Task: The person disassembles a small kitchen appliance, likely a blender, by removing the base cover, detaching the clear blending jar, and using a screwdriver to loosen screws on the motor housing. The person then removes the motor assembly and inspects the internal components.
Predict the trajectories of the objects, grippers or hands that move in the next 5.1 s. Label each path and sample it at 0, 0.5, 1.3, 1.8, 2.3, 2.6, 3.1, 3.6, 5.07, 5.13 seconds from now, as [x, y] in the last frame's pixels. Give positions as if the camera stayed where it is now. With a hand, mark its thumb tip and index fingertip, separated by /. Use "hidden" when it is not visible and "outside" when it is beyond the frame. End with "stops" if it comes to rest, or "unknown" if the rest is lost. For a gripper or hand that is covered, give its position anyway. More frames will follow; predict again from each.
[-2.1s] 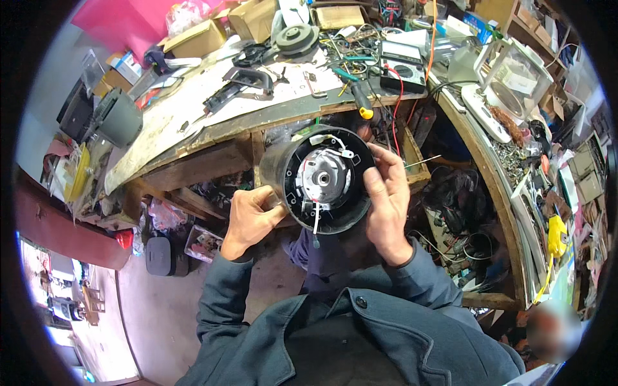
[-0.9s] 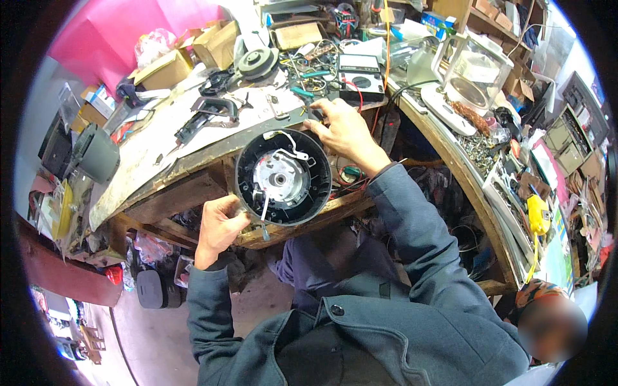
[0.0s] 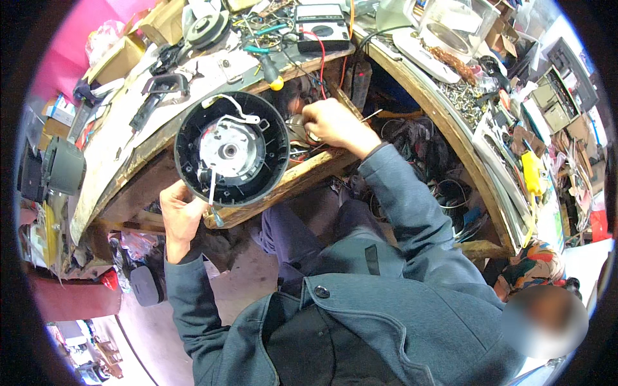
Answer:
clear blender jar with black base: [232, 150] [178, 176] [249, 155] [251, 156] [257, 153] [254, 154] stops
long green-handled screwdriver: hidden hidden hidden hidden [320, 87] [430, 73] [400, 153] [371, 143] [364, 178] [363, 181]
left hand: [207, 195]/[209, 183] [180, 211]/[166, 198] [223, 196]/[217, 194] [224, 197]/[219, 196] [223, 197]/[221, 193] [224, 198]/[221, 193] [224, 200]/[218, 202] stops
right hand: [306, 125]/[307, 122] [311, 123]/[312, 121] [309, 124]/[310, 115] [310, 119]/[298, 101] [338, 74]/[346, 57] [531, 81]/[524, 60] [524, 236]/[545, 139] [475, 138]/[531, 113] [441, 269]/[492, 210] [435, 279]/[492, 223]

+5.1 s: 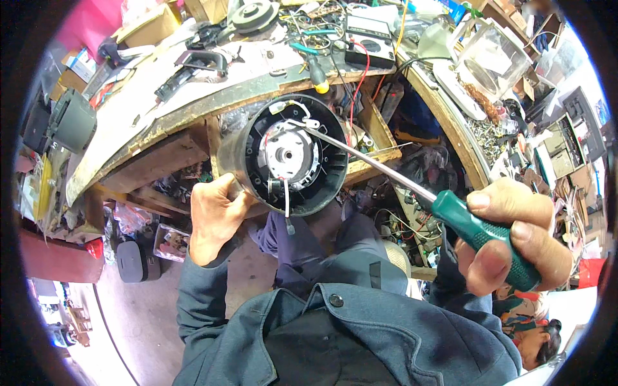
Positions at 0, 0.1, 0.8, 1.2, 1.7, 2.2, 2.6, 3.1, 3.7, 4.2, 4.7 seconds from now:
clear blender jar with black base: [286, 154] [286, 155] [285, 155] [285, 156] [287, 153] [282, 157] [286, 157] [290, 143] [285, 147] [284, 155] [279, 172]
long green-handled screwdriver: [423, 193] [422, 196] [400, 230] [382, 247] [440, 192] [430, 156] [416, 197] [356, 243] [345, 252] [329, 264] [438, 230]
right hand: [488, 271]/[531, 227] [483, 280]/[531, 236] [417, 327]/[484, 311] [372, 355]/[439, 341] [498, 268]/[548, 214] [519, 167]/[554, 141] [478, 251]/[564, 212] [342, 329]/[386, 342] [331, 316]/[367, 330] [316, 320]/[337, 327] [472, 313]/[500, 279]

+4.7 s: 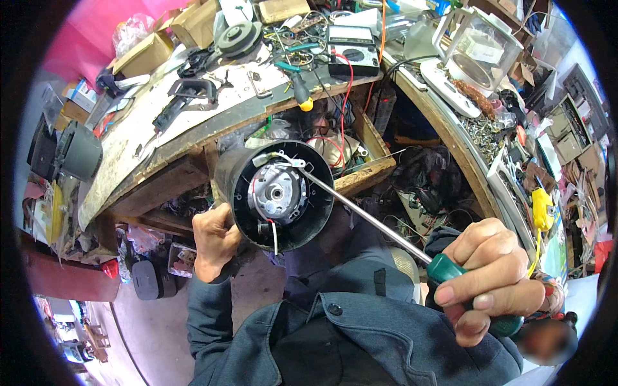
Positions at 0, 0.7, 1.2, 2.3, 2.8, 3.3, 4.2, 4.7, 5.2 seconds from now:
clear blender jar with black base: [276, 191] [278, 196] [266, 183] [256, 180] [261, 180] [267, 178] [281, 174] stops
long green-handled screwdriver: [413, 250] [428, 228] [431, 261] [394, 244] [404, 213] [378, 204] [333, 162] [314, 173] [307, 156]
left hand: [242, 217]/[229, 222] [242, 222]/[232, 221] [238, 208]/[237, 199] [229, 195]/[229, 189] [231, 199]/[231, 191] [231, 199]/[235, 190] [233, 195]/[231, 191] [233, 195]/[233, 190] [234, 196]/[230, 195]
right hand: [449, 335]/[482, 301] [485, 313]/[511, 267] [515, 330]/[535, 279] [480, 299]/[490, 245] [528, 241]/[514, 200] [502, 257]/[495, 187] [462, 162]/[533, 58] [431, 178]/[526, 58] [403, 130]/[481, 35]

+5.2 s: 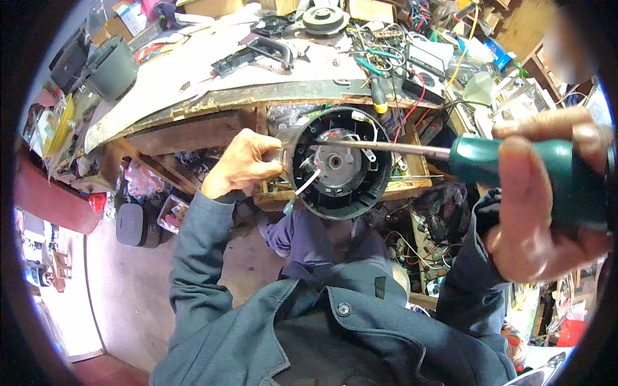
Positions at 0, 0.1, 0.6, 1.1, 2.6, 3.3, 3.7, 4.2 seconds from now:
clear blender jar with black base: [334, 162] [337, 163] [331, 165] [342, 163] [339, 166] [314, 166] [321, 165] [326, 170]
long green-handled screwdriver: [448, 154] [452, 155] [458, 180] [473, 163] [469, 173] [483, 189] [461, 195] [449, 227]
left hand: [280, 165]/[275, 164] [282, 166]/[280, 163] [279, 169]/[286, 162] [284, 167]/[280, 163] [285, 170]/[284, 168] [274, 173]/[275, 166] [271, 170]/[264, 166] [274, 174]/[259, 170]
right hand: [531, 165]/[564, 134] [529, 157]/[562, 128] [520, 187]/[554, 154] [524, 182]/[562, 157] [506, 196]/[520, 163] [599, 216]/[565, 211] [606, 211]/[562, 221] [556, 339]/[543, 295]

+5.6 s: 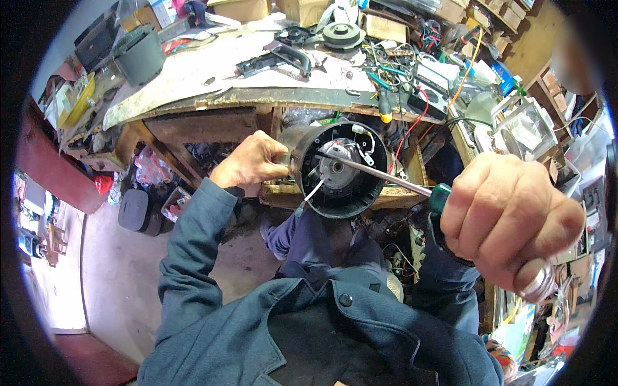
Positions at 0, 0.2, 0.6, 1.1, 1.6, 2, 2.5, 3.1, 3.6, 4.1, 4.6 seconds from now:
clear blender jar with black base: [336, 168] [333, 167] [327, 165] [326, 164] [322, 162] [319, 162] [321, 164] [318, 168] [311, 167] [319, 169] [320, 169]
long green-handled screwdriver: [423, 191] [428, 174] [429, 180] [409, 188] [378, 198] [378, 195] [392, 170] stops
left hand: [285, 170]/[274, 164] [284, 169]/[274, 163] [280, 168]/[269, 164] [281, 165]/[275, 163] [284, 164]/[287, 158] [282, 165]/[284, 161] [282, 166]/[282, 162] [280, 168]/[280, 162] [281, 168]/[277, 164] stops
right hand: [508, 307]/[516, 268] [562, 229]/[533, 227] [544, 223]/[520, 228] [490, 222]/[472, 209] [406, 235]/[412, 210] [412, 230]/[410, 211] [408, 194]/[412, 179] [380, 171]/[383, 158] [321, 169]/[318, 152] [394, 109]/[395, 107] [366, 88]/[370, 86]

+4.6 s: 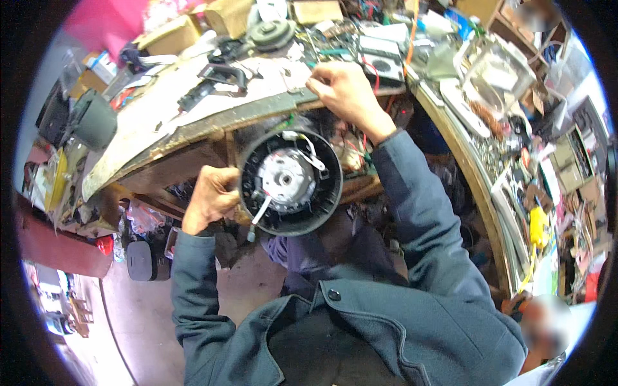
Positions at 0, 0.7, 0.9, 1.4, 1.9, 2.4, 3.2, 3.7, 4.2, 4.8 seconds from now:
clear blender jar with black base: [288, 179] [263, 187] [277, 187] [281, 180] [270, 201] [91, 224] [112, 242] [158, 250] [191, 228] [212, 231]
left hand: [246, 193]/[244, 190] [234, 188]/[231, 186] [248, 194]/[244, 188] [217, 186]/[218, 173] [207, 198]/[217, 193] [46, 246]/[54, 223] [75, 250]/[83, 265] [76, 242]/[80, 258] [95, 211]/[98, 213] [123, 200]/[126, 219]
right hand: [308, 82]/[313, 78] [324, 170]/[325, 166] [327, 166]/[331, 165] [314, 197]/[309, 149] [326, 236]/[306, 183] [212, 263]/[159, 230] [181, 252]/[120, 235] [205, 264]/[171, 228] [225, 247]/[207, 221] [261, 225]/[267, 185]

